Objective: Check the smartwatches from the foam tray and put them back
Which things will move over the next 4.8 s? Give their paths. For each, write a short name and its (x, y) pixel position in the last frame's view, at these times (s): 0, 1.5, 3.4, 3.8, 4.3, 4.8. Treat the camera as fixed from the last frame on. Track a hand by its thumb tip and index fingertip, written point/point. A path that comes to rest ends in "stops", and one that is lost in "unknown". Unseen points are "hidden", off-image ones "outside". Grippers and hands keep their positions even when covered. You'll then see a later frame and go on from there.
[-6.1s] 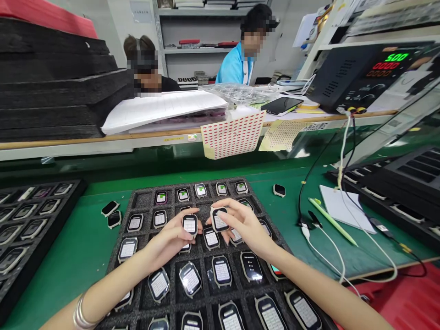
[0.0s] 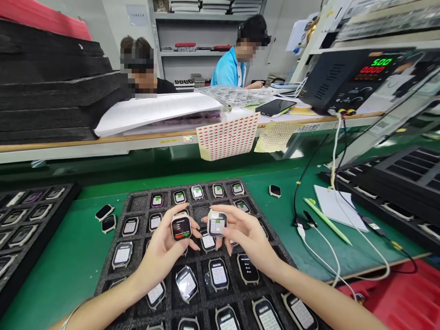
silver square smartwatch: (181, 228) (182, 233) hidden hidden (191, 211) hidden
silver square smartwatch: (217, 224) (213, 232) hidden (223, 201) hidden hidden
silver square smartwatch: (155, 221) (155, 221) (155, 221) (151, 220) (156, 207) (165, 211)
silver square smartwatch: hidden hidden hidden (182, 215) (194, 196) (199, 208)
left hand: (192, 233)/(188, 205) (194, 233)/(193, 209) (153, 227)/(157, 220) (159, 224)/(159, 214) (171, 215)/(172, 196) (169, 224)/(180, 198)
right hand: (219, 228)/(213, 208) (215, 243)/(207, 214) (173, 240)/(158, 235) (186, 222)/(183, 212) (194, 210)/(188, 187) (198, 208)/(193, 194)

